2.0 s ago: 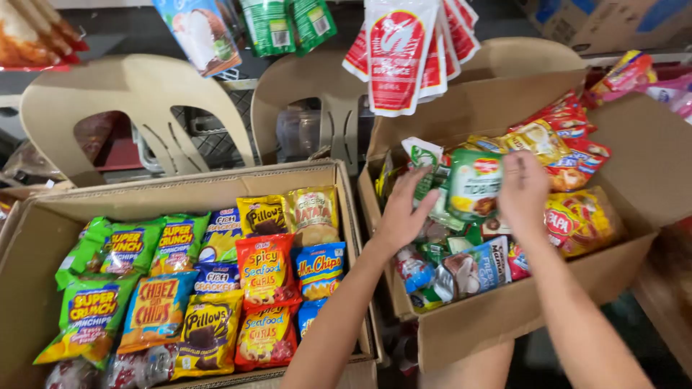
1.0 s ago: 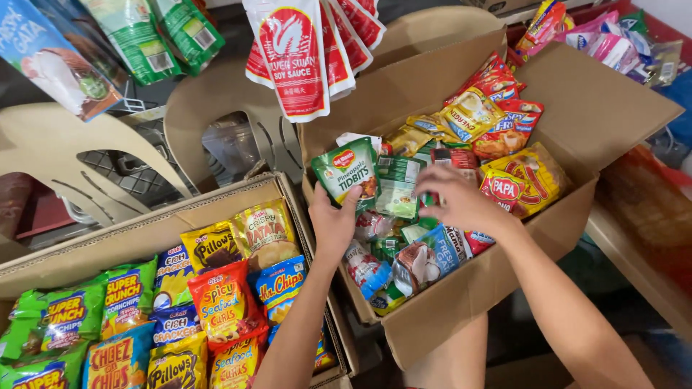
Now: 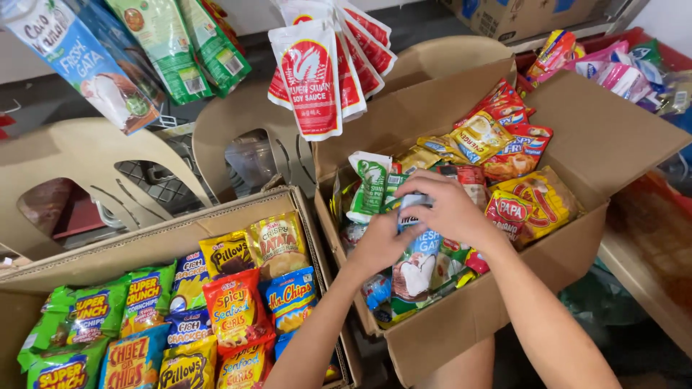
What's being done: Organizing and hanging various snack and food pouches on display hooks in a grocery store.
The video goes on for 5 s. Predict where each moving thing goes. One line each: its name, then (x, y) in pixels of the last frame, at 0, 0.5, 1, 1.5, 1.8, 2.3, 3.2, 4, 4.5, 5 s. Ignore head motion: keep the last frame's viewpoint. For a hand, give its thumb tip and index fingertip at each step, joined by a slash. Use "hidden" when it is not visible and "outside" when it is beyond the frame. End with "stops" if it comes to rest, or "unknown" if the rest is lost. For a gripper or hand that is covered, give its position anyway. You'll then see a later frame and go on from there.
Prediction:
blue Coco Mama Fresh Gata pouch: (416, 249) (314, 218) (118, 194) (44, 135) (39, 128) (48, 124) (83, 83) (76, 89) stops
left hand: (424, 228)/(415, 216) (290, 191)/(306, 189) (52, 147)/(103, 158) outside/(28, 90) outside/(26, 80) outside/(41, 74) (58, 65)/(69, 79) (132, 164)/(90, 159) (344, 199)/(333, 180) (372, 212)/(373, 202)
right hand: (406, 214)/(403, 196) (336, 181)/(331, 173) (132, 135)/(128, 112) (9, 54)/outside outside (6, 37)/outside (68, 18)/(81, 4) (194, 195)/(170, 156) (392, 175)/(387, 153) (432, 179)/(435, 175)

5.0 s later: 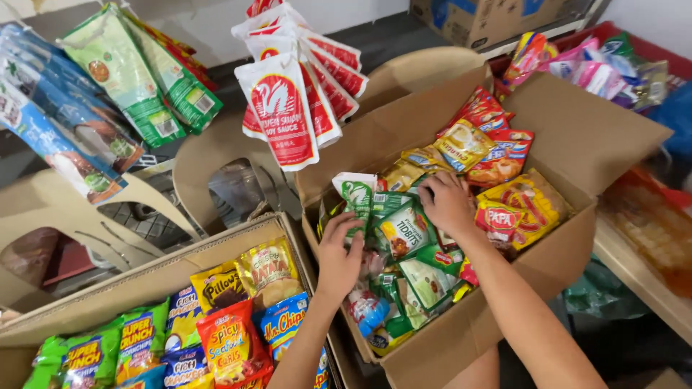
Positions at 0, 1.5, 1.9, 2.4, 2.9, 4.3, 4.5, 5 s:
strip of yellow Energen sachets: (454, 149) (419, 135) (403, 134) (390, 189) (332, 234) (365, 309) (332, 355) (314, 322)
left hand: (359, 234)/(360, 223) (357, 223)/(347, 213) (349, 231)/(332, 208) (334, 230)/(335, 193) (254, 272)/(287, 259) (289, 302)/(297, 303) (266, 300)/(327, 320) (309, 325)/(325, 305)
right hand: (419, 193)/(421, 189) (436, 115)/(429, 118) (426, 112)/(414, 97) (402, 144)/(386, 162) (353, 334)/(350, 291) (376, 376)/(362, 362) outside (350, 388)/(346, 387)

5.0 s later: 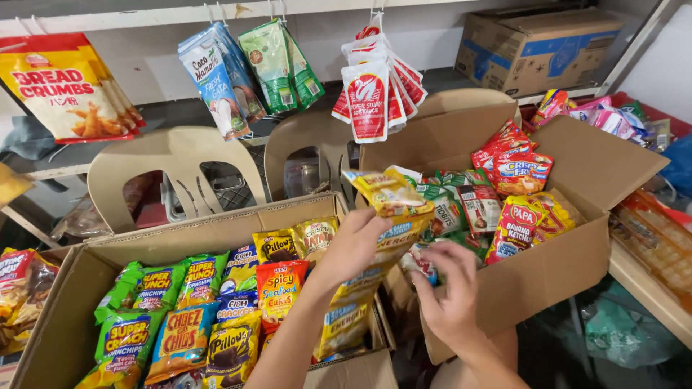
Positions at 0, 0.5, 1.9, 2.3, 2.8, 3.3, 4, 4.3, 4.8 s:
strip of yellow Energen sachets: (373, 254) (375, 229) (337, 258) (362, 291) (340, 286) (291, 242) (310, 229) (315, 242) (320, 226)
left hand: (388, 220)/(395, 219) (345, 184)/(357, 183) (323, 279)/(322, 243) (342, 339)/(354, 322) (345, 308)/(296, 247) (280, 239)/(267, 230) (302, 207)/(287, 206) (312, 229)/(289, 215) (316, 228)/(304, 216)
right hand: (410, 273)/(411, 262) (409, 245)/(404, 241) (391, 305)/(391, 291) (384, 259)/(367, 260) (358, 287)/(357, 243) (315, 238)/(333, 192) (319, 233)/(330, 205) (324, 242)/(332, 217) (322, 250)/(324, 233)

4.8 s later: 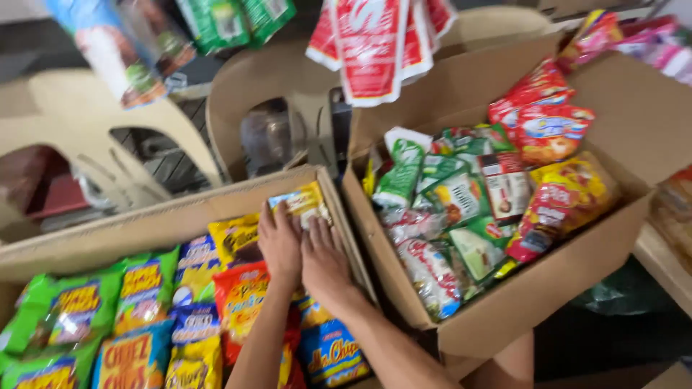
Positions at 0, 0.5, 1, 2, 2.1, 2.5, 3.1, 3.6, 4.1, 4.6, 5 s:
green Del Monte pineapple tidbits pouch: (458, 198) (458, 198) (467, 182) (450, 169) (454, 174) (457, 177) (449, 189) stops
strip of yellow Energen sachets: (303, 214) (307, 234) stops
left hand: (297, 214)/(281, 199) (308, 213)/(294, 191) (481, 183)/(484, 148) (449, 163)/(430, 153) (456, 164)/(436, 155) (451, 159)/(440, 159) (416, 194)/(417, 173) (211, 246)/(208, 230) (107, 161)/(90, 132) (160, 133)/(143, 101) (156, 135)/(126, 96)
right hand: (308, 246)/(309, 222) (322, 250)/(311, 213) (486, 180)/(478, 155) (490, 160)/(488, 150) (491, 157)/(489, 145) (487, 151)/(482, 155) (480, 159)/(478, 150) (268, 189)/(267, 179) (171, 108)/(165, 89) (163, 47)/(164, 41) (185, 96)/(181, 78)

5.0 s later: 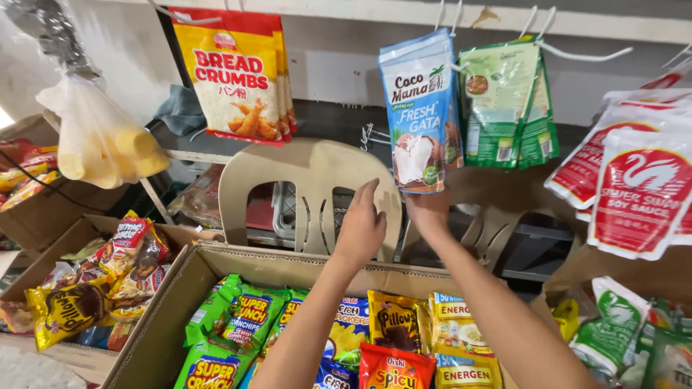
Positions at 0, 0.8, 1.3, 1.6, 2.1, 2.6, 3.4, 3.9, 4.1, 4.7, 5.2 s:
blue Coco Mama Fresh Gata pouch: (417, 117) (417, 117) (417, 117) (417, 117) (417, 117) (417, 117) (417, 117) (417, 117) (400, 98) (385, 120) (384, 125)
white wire display hook: hidden (421, 285) (392, 254) (383, 261) (353, 282) (366, 255) (460, 221) (504, 231) (489, 205) (467, 111) (464, 122)
bunch of blue Coco Mama pouches on a hook: (450, 97) (450, 97) (450, 97) (450, 97) (450, 97) (450, 97) (450, 97) (450, 97) (428, 105) (412, 110) (410, 118)
left hand: (381, 214)/(375, 179) (377, 313)/(374, 303) (390, 325)/(403, 307) (383, 321)/(392, 302) (350, 328)/(361, 316) (364, 311)/(381, 301) (449, 271)/(460, 284) (446, 168)/(419, 143) (447, 132)/(405, 69) (454, 41)/outside (430, 45)/(430, 25)
right hand: (405, 184)/(410, 170) (460, 245)/(444, 261) (449, 156)/(442, 160) (397, 71)/(443, 115) (422, 48)/(427, 92) (423, 51)/(420, 78) (446, 245)/(428, 270) (505, 200)/(494, 229) (486, 167)/(480, 197) (464, 98)/(460, 125) (462, 104)/(460, 134)

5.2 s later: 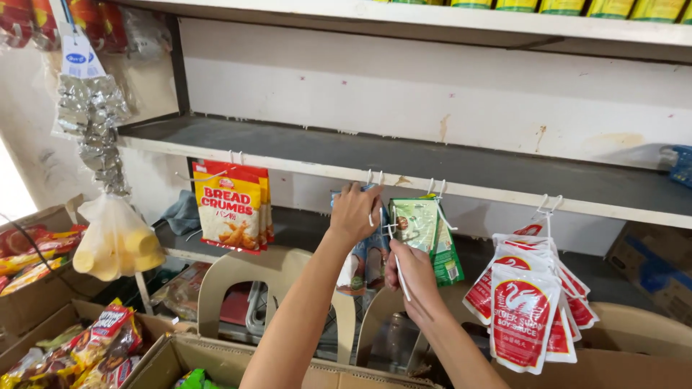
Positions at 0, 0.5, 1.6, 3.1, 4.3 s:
blue Coco Mama Fresh Gata pouch: (349, 244) (336, 240) (258, 228) (267, 229) (267, 229)
white wire display hook: (396, 254) (397, 265) (374, 267) (434, 271) (370, 265)
bunch of blue Coco Mama pouches on a hook: (370, 240) (362, 240) (288, 221) (295, 224) (295, 224)
bunch of green seasoning packets on a hook: (425, 238) (425, 238) (425, 238) (422, 237) (360, 232)
left hand: (378, 200)/(380, 188) (371, 200)/(366, 190) (291, 196)/(277, 162) (444, 224)/(458, 230) (365, 192)/(379, 205)
right hand: (394, 242)/(393, 262) (394, 245)/(395, 267) (372, 254)/(372, 276) (438, 194)/(430, 205) (382, 184)/(394, 188)

